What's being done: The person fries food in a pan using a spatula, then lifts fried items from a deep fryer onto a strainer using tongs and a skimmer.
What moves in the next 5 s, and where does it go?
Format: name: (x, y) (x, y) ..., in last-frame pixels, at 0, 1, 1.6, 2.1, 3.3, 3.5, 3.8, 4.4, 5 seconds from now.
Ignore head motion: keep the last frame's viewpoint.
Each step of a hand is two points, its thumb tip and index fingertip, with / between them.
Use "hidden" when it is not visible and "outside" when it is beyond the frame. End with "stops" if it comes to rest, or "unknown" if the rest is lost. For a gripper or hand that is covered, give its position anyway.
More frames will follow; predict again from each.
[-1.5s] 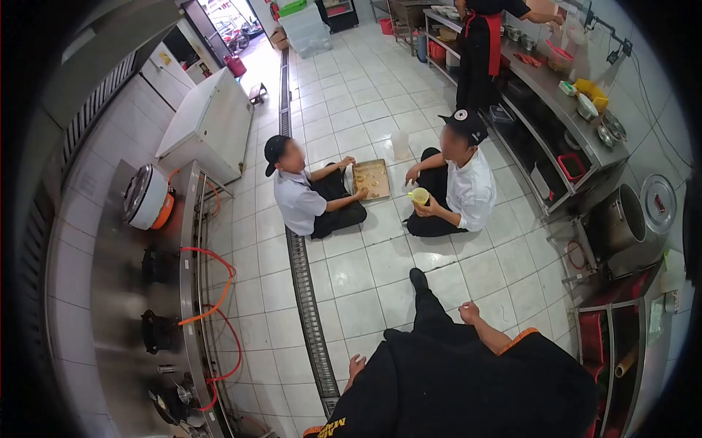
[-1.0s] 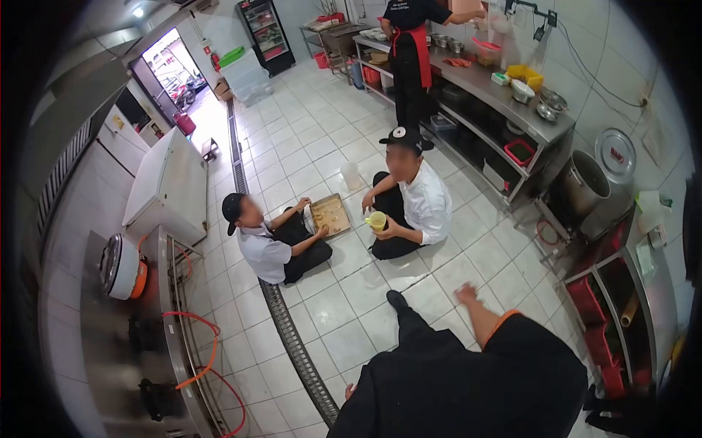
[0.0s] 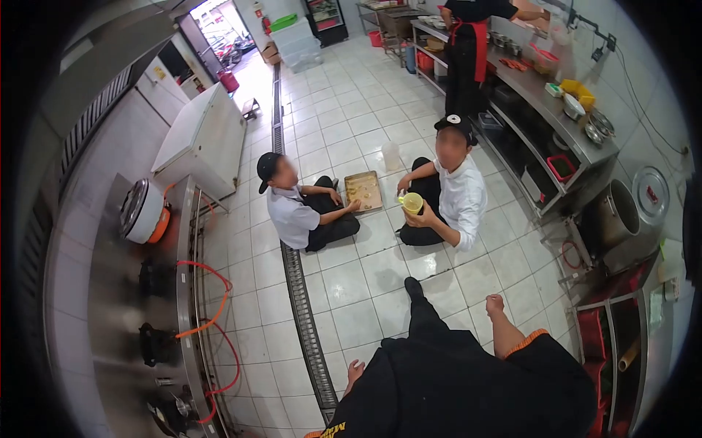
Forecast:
left hand: (365, 360)/(357, 357) (364, 362)/(357, 359) (368, 364)/(362, 360) (364, 361)/(357, 357) (362, 400)/(362, 401) (367, 404)/(369, 408) (357, 377)/(362, 382) (353, 355)/(349, 354) (359, 356)/(355, 351)
right hand: (486, 296)/(490, 295) (452, 320)/(456, 320) (457, 313)/(460, 311) (459, 320)/(463, 317) (461, 322)/(458, 326) (461, 324)/(461, 325) (459, 313)/(461, 313) (457, 305)/(459, 302) (460, 316)/(462, 316)

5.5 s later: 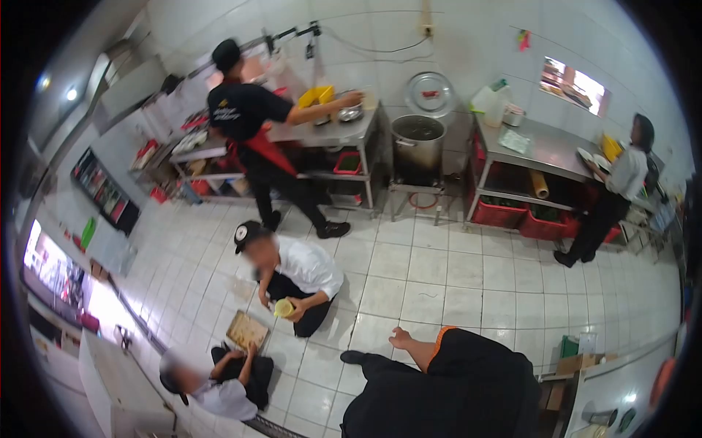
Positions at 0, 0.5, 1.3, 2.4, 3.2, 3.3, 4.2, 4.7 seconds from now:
left hand: (345, 405)/(342, 405) (335, 420)/(332, 420) outside unknown
right hand: (388, 338)/(392, 331) (404, 348)/(419, 337) (332, 364)/(335, 360) unknown

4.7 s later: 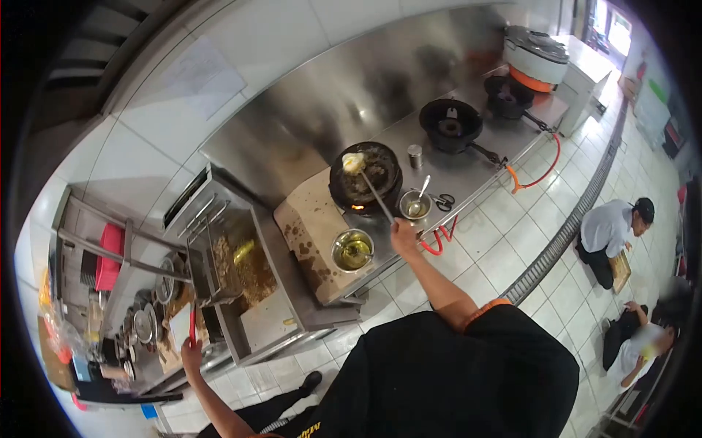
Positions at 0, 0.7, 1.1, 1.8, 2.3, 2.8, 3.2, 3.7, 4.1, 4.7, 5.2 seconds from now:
long metal spatula: (373, 192) (378, 191) (393, 206) (424, 188) (422, 184) (421, 183) (428, 180) (419, 198) (387, 211) (364, 206) (369, 208)
fried egg: (353, 163) (358, 159) (353, 186) (353, 186) (353, 186) (353, 186) (353, 186) (353, 186) (353, 186) (341, 177) (346, 173)
left hand: (198, 339)/(191, 336) (338, 361)/(331, 356) (367, 353)/(363, 348) (413, 251)/(410, 249) (407, 247)/(404, 248) (412, 246)/(407, 245) (409, 244)/(406, 247) (409, 250)/(408, 245) (393, 323)/(389, 319) (359, 361)/(355, 359) (356, 360)/(353, 355)
right hand: (393, 222)/(395, 219) (397, 240)/(399, 231) (419, 257)/(421, 245) (454, 227)/(453, 224) (456, 218)/(451, 205) (456, 220)/(452, 209) (466, 216)/(462, 205) (455, 236)/(452, 225) (427, 254)/(424, 242) (397, 242)/(397, 233) (397, 243)/(395, 233)

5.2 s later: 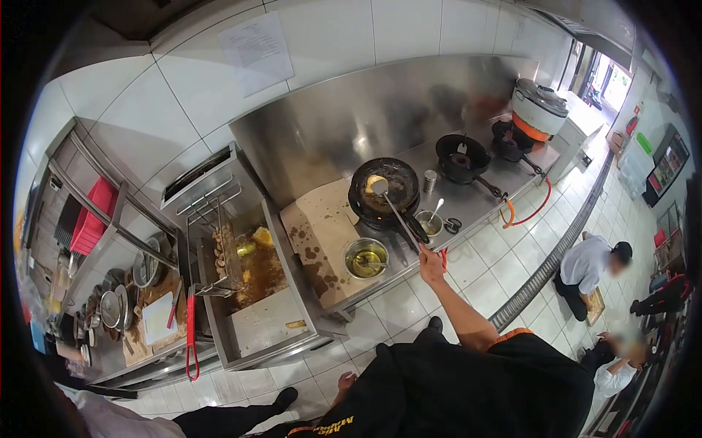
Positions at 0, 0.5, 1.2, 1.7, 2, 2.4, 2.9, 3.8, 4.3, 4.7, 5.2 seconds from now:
long metal spatula: (398, 216) (401, 218) (404, 215) (418, 206) (395, 213) (396, 214) (399, 201) (401, 217) (408, 213) (407, 207) (401, 210)
left hand: (355, 372)/(351, 367) (357, 373)/(351, 370) (356, 372)/(350, 371) (351, 369)/(349, 366) (356, 379)/(351, 377) (346, 374)/(340, 372) (352, 373)/(347, 371) (353, 372)/(348, 370) (354, 375)/(348, 373) (364, 376)/(357, 374) (383, 368)/(376, 369)
right hand: (421, 251)/(420, 242) (418, 252)/(417, 245) (421, 252)/(420, 245) (445, 239)/(441, 229) (413, 248)/(414, 240) (410, 250)/(412, 244) (421, 241)/(422, 233) (428, 248)/(426, 242) (439, 241)/(438, 232) (438, 234)/(436, 227) (431, 245)/(426, 239)

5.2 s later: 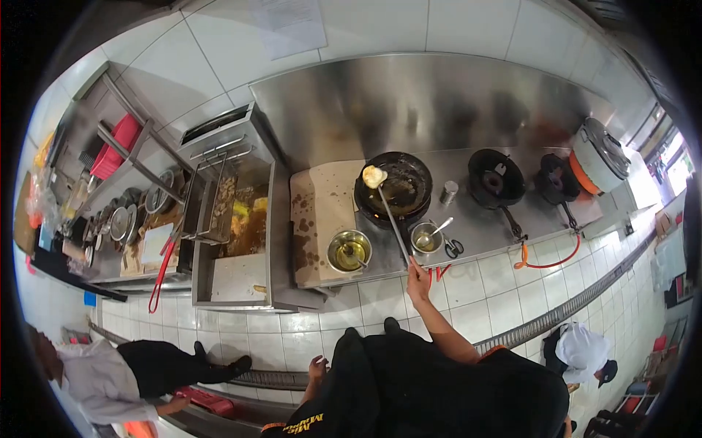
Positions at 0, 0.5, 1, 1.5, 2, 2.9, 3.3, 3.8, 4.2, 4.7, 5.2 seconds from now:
long metal spatula: (392, 219) (319, 259) (252, 245) (201, 226) (133, 236) (151, 213) stops
fried egg: (374, 176) (283, 226) (211, 287) stops
wire fryer basket with red handle: (215, 208) (215, 208) (215, 208) (215, 208) (215, 208) (202, 206) (212, 213) (214, 212) (220, 207) (217, 195) (206, 179)
round mesh strainer with long handle: (120, 222) (120, 222) (120, 222) (120, 222) (118, 225) (112, 253) (139, 253) (170, 273) (175, 279) (175, 269) (178, 263)
left hand: (326, 358)/(321, 355) (328, 379)/(323, 376) (275, 397)/(276, 397) (161, 322)/(160, 320) (117, 254)/(122, 251) (122, 307)/(129, 307) (139, 318)/(149, 321) (150, 326)/(165, 327) (152, 328)/(167, 331) (153, 325)/(169, 326) (155, 318)/(170, 320)
right hand: (410, 266)/(409, 257) (375, 293)/(372, 282) (297, 303)/(299, 289) (219, 271)/(222, 260) (137, 269)/(143, 263) (149, 263)/(154, 267) (177, 306)/(180, 306) (203, 323)/(206, 316) (220, 323)/(224, 319) (225, 315)/(228, 311) (216, 301)/(218, 296)

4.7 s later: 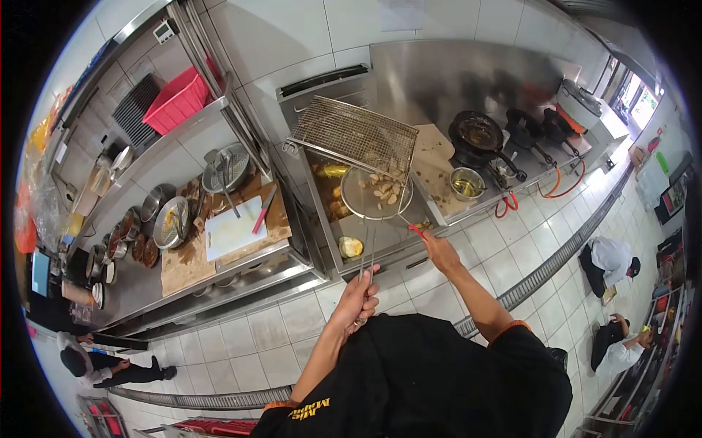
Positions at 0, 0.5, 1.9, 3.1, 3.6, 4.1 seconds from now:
wire fryer basket with red handle: (353, 139) (351, 117) (356, 137) (356, 137) (362, 140) (382, 134)
round mesh strainer with long handle: (376, 189) (388, 177) (148, 219) (172, 216) stops
metal tongs: (178, 223) (178, 223) hidden (271, 229) (423, 228) (418, 219)
left hand: (366, 271)/(379, 271) (367, 259)/(384, 257) (145, 267)/(156, 262) (168, 255)/(177, 259) (394, 162)/(422, 167) (425, 146)/(448, 147)
right hand: (425, 241)/(425, 237) (428, 218)/(429, 211) (420, 198)/(411, 187) (270, 249)/(276, 241) (430, 249)/(432, 238) (440, 246)/(439, 240)

